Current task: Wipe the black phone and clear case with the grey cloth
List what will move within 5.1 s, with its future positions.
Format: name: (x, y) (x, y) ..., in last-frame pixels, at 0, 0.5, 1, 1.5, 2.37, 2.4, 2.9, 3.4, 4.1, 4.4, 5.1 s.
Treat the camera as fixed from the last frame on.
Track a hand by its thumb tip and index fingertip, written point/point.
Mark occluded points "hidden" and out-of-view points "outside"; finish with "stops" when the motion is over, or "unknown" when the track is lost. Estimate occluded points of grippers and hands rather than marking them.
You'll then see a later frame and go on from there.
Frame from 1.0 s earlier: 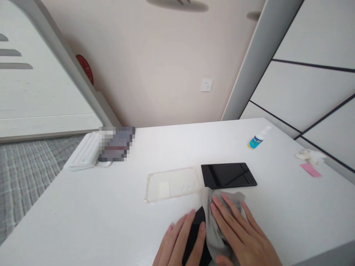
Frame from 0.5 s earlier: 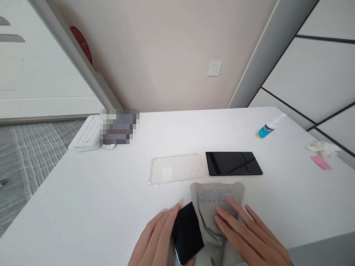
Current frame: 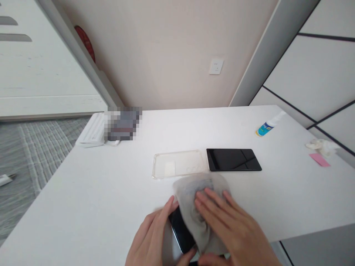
grey cloth: (201, 207) (217, 186) (223, 194) (202, 204) (216, 189) (214, 193) (195, 203) (203, 185) (221, 182) (211, 189) (206, 203)
black phone with rounded corners: (183, 228) (195, 219) (197, 217) (185, 225) (193, 219) (191, 221) (222, 192) (193, 224) (197, 215) (192, 218) (186, 225)
left hand: (176, 238)/(172, 200) (180, 241)/(174, 198) (179, 242)/(172, 198) (181, 244)/(172, 198) (188, 247)/(177, 201) (187, 247)/(177, 201) (184, 242)/(177, 198) (187, 243)/(174, 198) (188, 244)/(177, 195) (189, 245)/(176, 196) (191, 245)/(177, 195)
right hand: (202, 239)/(196, 204) (201, 241)/(210, 189) (202, 246)/(212, 192) (194, 247)/(195, 204) (204, 252)/(201, 203) (202, 260)/(200, 206) (188, 258)/(176, 226) (177, 263)/(182, 197) (204, 250)/(209, 192) (201, 264)/(202, 201) outside/(202, 212)

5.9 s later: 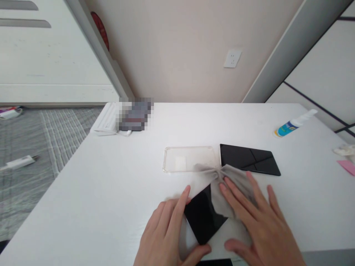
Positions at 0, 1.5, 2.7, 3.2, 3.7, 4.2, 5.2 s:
grey cloth: (229, 188) (239, 186) (210, 195) (229, 188) (232, 193) (235, 189) (230, 203)
black phone with rounded corners: (205, 214) (215, 212) (241, 195) (208, 215) (205, 217) (212, 212) (237, 178)
left hand: (196, 239)/(188, 189) (195, 234)/(191, 188) (195, 240)/(192, 190) (201, 241)/(191, 189) (193, 238)/(193, 189) (198, 238)/(195, 189) (173, 171)/(168, 145)
right hand: (210, 243)/(216, 192) (221, 237)/(228, 194) (207, 240)/(197, 207) (216, 243)/(219, 195) (222, 244)/(219, 203) (219, 248)/(224, 199) unknown

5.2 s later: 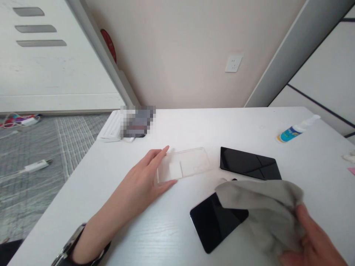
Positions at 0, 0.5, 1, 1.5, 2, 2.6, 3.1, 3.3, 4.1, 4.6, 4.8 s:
grey cloth: (230, 211) (228, 218) (222, 218) (215, 216) (234, 203) (208, 218) (223, 188) (217, 197) (209, 216) (212, 200) (225, 182)
clear phone case: (184, 164) (210, 192) (213, 190) (212, 187) (207, 202) (217, 186) (206, 212) (205, 219) (217, 183) (207, 199) (208, 206)
left hand: (173, 178)/(168, 151) (190, 238)/(191, 198) (196, 236)/(193, 198) (193, 235)/(193, 198) (199, 232)/(195, 193) (192, 230)/(194, 193) (201, 230)/(194, 194) (200, 230)/(194, 193) (196, 230)/(193, 194) (199, 230)/(192, 193) (205, 230)/(191, 192)

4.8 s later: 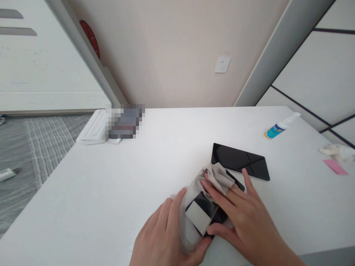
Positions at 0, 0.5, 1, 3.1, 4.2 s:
grey cloth: (217, 181) (208, 194) (211, 193) (227, 173) (161, 216)
clear phone case: (202, 207) (198, 218) (197, 219) (159, 194) (165, 180)
left hand: (200, 232)/(184, 194) (201, 230)/(184, 194) (197, 236)/(186, 195) (132, 233)/(140, 216) (162, 232)/(133, 197)
right hand: (195, 236)/(193, 198) (194, 238)/(192, 194) (213, 238)/(201, 213) (226, 192)/(214, 192) outside/(151, 204)

